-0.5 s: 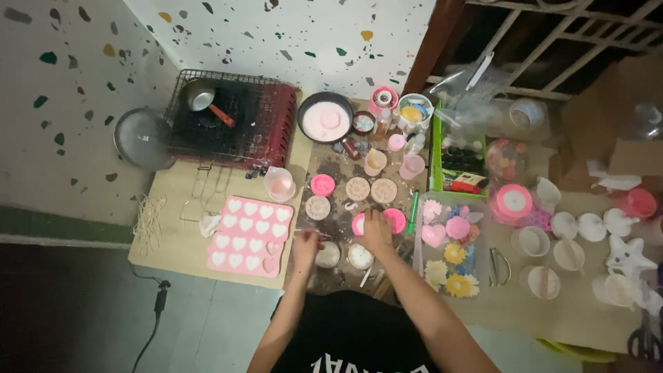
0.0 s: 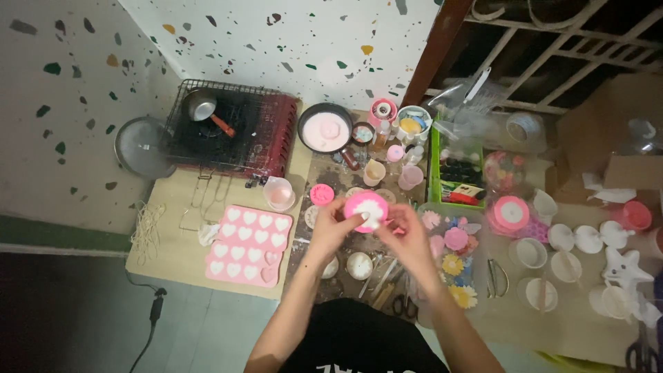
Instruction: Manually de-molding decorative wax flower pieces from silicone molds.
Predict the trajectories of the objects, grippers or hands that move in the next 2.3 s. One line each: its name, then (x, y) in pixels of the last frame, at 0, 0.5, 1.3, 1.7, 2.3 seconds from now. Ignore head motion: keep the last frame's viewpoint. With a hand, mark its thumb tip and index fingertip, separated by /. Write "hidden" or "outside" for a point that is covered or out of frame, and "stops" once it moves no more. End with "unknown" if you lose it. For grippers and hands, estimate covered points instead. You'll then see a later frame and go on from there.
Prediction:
round pink silicone flower mold with white wax: (366, 211) (394, 233) (403, 243) (406, 241) (403, 251)
left hand: (362, 217)/(360, 209) (398, 238)/(400, 217) (405, 249)/(411, 230) (408, 244)/(414, 230) (404, 257)/(415, 241)
right hand: (375, 228)/(385, 211) (415, 232)/(412, 232) (433, 248)/(421, 247) (424, 257)/(417, 238) (425, 265)/(414, 251)

